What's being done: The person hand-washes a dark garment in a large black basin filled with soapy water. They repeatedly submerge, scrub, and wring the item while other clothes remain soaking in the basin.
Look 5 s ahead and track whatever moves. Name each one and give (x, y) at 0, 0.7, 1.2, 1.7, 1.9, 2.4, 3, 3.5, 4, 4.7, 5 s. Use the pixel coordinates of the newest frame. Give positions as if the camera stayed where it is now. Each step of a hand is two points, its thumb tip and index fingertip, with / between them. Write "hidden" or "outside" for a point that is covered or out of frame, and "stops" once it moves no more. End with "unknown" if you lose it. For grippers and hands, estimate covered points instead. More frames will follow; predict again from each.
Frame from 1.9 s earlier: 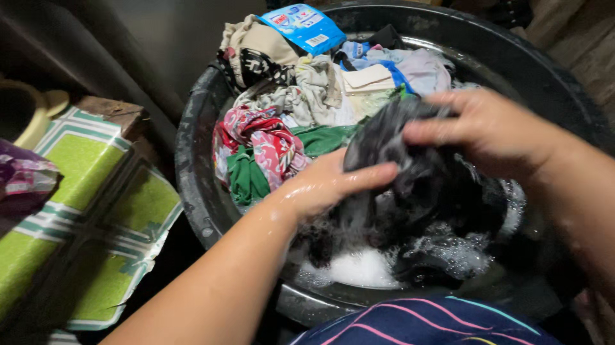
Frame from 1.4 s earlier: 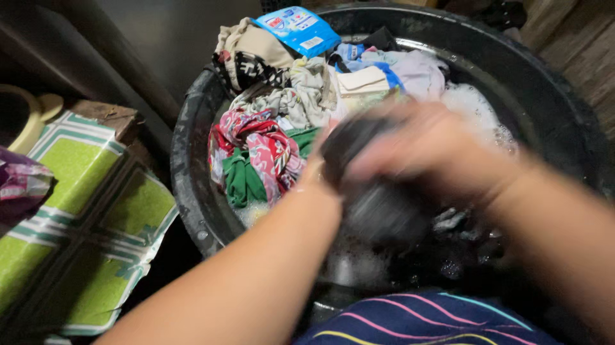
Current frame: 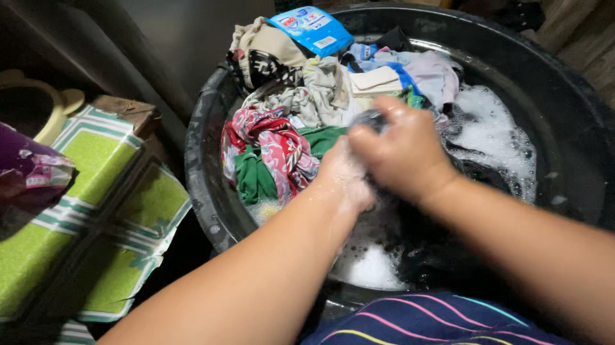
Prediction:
black garment: (408, 211) (452, 209) (397, 204) (413, 207) (406, 199) (389, 175) (393, 193) (406, 205) stops
pink-edged detergent sachet: hidden hidden hidden hidden hidden hidden hidden (226, 127) (289, 79) (227, 22) (96, 15)
left hand: (368, 116)/(391, 119) (353, 236)/(352, 223) (357, 145)/(371, 148) (365, 144)/(366, 171) (326, 156)/(326, 158) (310, 125)/(330, 131) (338, 141)/(342, 170) (239, 161)/(215, 152) (259, 94)/(259, 97) (258, 136)/(270, 140) (287, 157)/(278, 152)
right hand: (356, 140)/(360, 139) (378, 188)/(376, 164) (357, 151)/(364, 148) (386, 131)/(403, 118) (390, 144)/(391, 126) (340, 103)/(335, 99) (339, 119)/(357, 100) (222, 147)/(233, 143) (282, 13)/(282, 25) (247, 53)/(247, 58) (107, 43)/(121, 50)

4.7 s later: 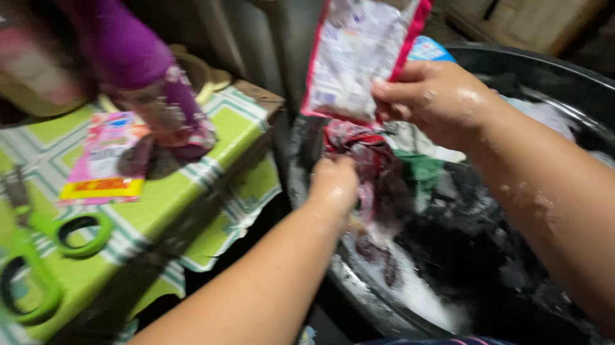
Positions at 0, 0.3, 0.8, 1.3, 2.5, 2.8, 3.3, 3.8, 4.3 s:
black garment: (480, 254) (480, 254) (480, 254) (480, 254) (516, 263) (522, 290) (534, 308) (522, 306) (501, 299)
pink-edged detergent sachet: (360, 56) (256, 33) (240, 69) stops
left hand: (352, 159)/(359, 164) (374, 184)/(365, 177) (376, 177)/(357, 167) (477, 264)/(432, 227) (476, 198)/(493, 213) (447, 297)/(439, 238) (422, 270)/(419, 250) (461, 264)/(443, 241) (475, 244)/(450, 224)
right hand: (378, 88)/(374, 91) (270, 60)/(276, 66) (354, 114)/(352, 117) (468, 177)/(460, 180) (484, 170)/(494, 177) (472, 291)/(451, 232) (492, 270)/(500, 275) (459, 257)/(459, 222) (460, 277)/(462, 240)

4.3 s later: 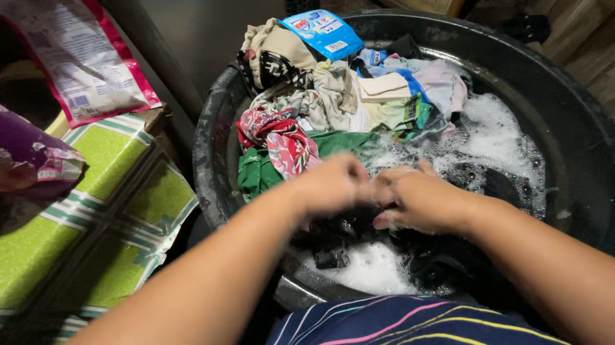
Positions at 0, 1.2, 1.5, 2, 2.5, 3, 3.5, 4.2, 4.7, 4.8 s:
black garment: (404, 240) (422, 195) (432, 233) (428, 226) (390, 136) (395, 209) (433, 199) (390, 178) (426, 217) (424, 206)
left hand: (379, 195)/(359, 182) (386, 126)/(419, 139) (373, 254)/(380, 192) (418, 213)/(404, 171) (334, 65)/(375, 73) (375, 138)/(404, 143) (430, 175)/(358, 109) (334, 104)/(358, 114) (416, 146)/(444, 165) (403, 145)/(420, 173)
right hand: (376, 228)/(375, 194) (396, 117)/(411, 107) (404, 224)/(396, 180) (399, 188)/(395, 165) (431, 207)/(419, 194) (357, 163)/(369, 153) (417, 113)/(407, 131) (436, 187)/(434, 158) (413, 140)/(417, 136) (457, 128)/(460, 123)

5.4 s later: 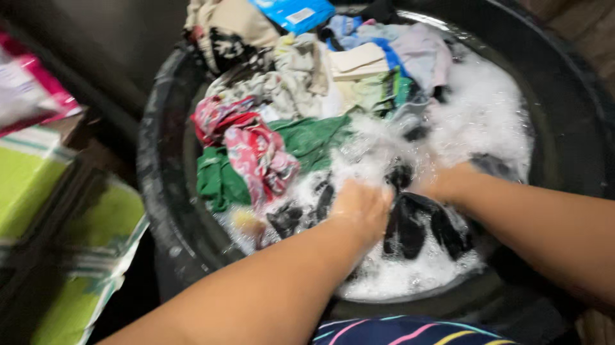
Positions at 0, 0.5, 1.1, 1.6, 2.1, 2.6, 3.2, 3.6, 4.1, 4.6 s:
black garment: (408, 216) (399, 199) (401, 200) (402, 227) (395, 222) (403, 163) (374, 159) (397, 212) (418, 194) (390, 194)
left hand: (381, 212)/(381, 201) (347, 127)/(373, 135) (349, 142)/(307, 124) (421, 200)/(411, 177) (380, 96)/(421, 104) (369, 153)/(326, 123) (292, 34)/(339, 39) (408, 81)/(438, 91) (351, 185)/(300, 145) (384, 233)/(403, 160)
right hand: (415, 211)/(419, 175) (404, 153)/(391, 122) (428, 121)/(450, 107) (435, 255)/(422, 199) (385, 122)/(368, 114) (400, 46)/(416, 68) (425, 196)/(407, 159) (408, 135)/(370, 140) (474, 112)/(493, 112) (419, 208)/(398, 146)

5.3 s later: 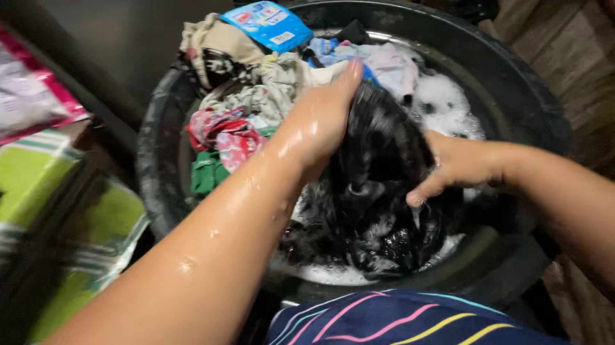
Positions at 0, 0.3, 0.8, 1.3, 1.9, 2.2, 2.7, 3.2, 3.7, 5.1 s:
black garment: (380, 182) (381, 164) (371, 198) (363, 170) (366, 197) (403, 187) (365, 197) (384, 171) (386, 198) (405, 187)
left hand: (350, 72)/(361, 95) (284, 72)/(330, 67) (363, 120)/(335, 121) (360, 67)/(375, 81) (370, 105)/(400, 112) (419, 147)/(394, 141) (396, 234)/(391, 167) (324, 100)/(348, 103) (358, 148)/(385, 164) (369, 108)/(410, 102)
right hand: (419, 199)/(397, 148) (438, 100)/(404, 71) (369, 133)/(374, 135) (412, 186)/(384, 161) (334, 128)/(334, 113) (422, 86)/(438, 88) (421, 188)/(422, 186) (431, 133)/(424, 115) (347, 116)/(364, 99) (409, 137)/(379, 109)

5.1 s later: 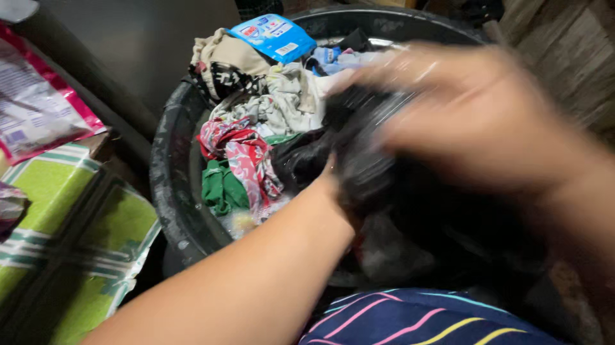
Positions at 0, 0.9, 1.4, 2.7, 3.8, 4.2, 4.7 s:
black garment: (404, 182) (366, 195) (375, 197) (379, 230) (383, 216) (410, 200) (389, 187)
left hand: (370, 109)/(409, 101) (397, 229)/(394, 157) (374, 204)/(388, 173) (387, 200)/(367, 175) (370, 101)/(404, 104) (386, 126)/(411, 154) (326, 94)/(324, 109)
right hand: (403, 131)/(375, 106) (416, 215)/(415, 208) (414, 198)/(416, 194) (389, 208)/(390, 184) (323, 161)/(370, 147) (411, 111)/(407, 132) (444, 83)/(425, 107)

